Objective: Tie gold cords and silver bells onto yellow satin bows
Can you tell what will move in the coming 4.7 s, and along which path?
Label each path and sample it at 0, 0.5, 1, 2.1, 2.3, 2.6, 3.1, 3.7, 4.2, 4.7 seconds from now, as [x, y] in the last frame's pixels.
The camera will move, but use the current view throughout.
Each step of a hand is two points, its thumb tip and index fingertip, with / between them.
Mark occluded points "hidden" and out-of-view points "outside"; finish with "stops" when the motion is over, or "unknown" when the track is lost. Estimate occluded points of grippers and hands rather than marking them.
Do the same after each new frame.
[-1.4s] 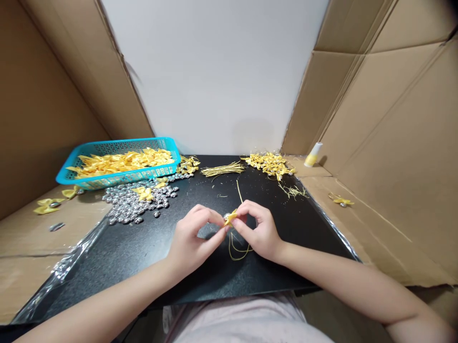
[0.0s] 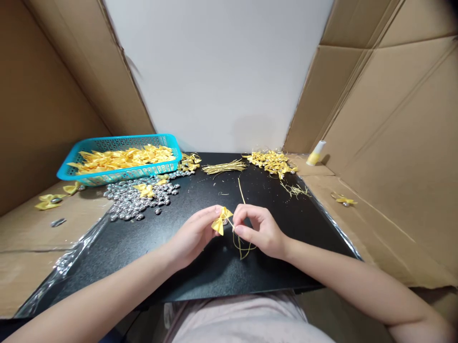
yellow satin bow with silver bell: [222, 220] [184, 182] [207, 197] [226, 220] [228, 218] [228, 218] [231, 216] [230, 224] [233, 222] [232, 229]
thin gold cord: [242, 247] [230, 185] [237, 230] [238, 239] [238, 239] [239, 239] [239, 241] [240, 241] [237, 245] [237, 247]
left hand: [226, 210]/[226, 220] [187, 176]/[181, 182] [209, 187]/[205, 196] [232, 206]/[229, 218] [224, 208]/[221, 206] [231, 222]/[227, 219] [234, 217]/[229, 214] [233, 218]/[232, 218] [233, 221]/[232, 227] [229, 223]/[229, 222]
right hand: [232, 231]/[237, 236] [262, 192]/[266, 203] [258, 222]/[254, 218] [235, 215]/[236, 221] [235, 215]/[238, 223] [232, 213]/[234, 221] [236, 209]/[232, 203] [235, 214]/[237, 221] [234, 215]/[235, 222] [234, 218]/[234, 224]

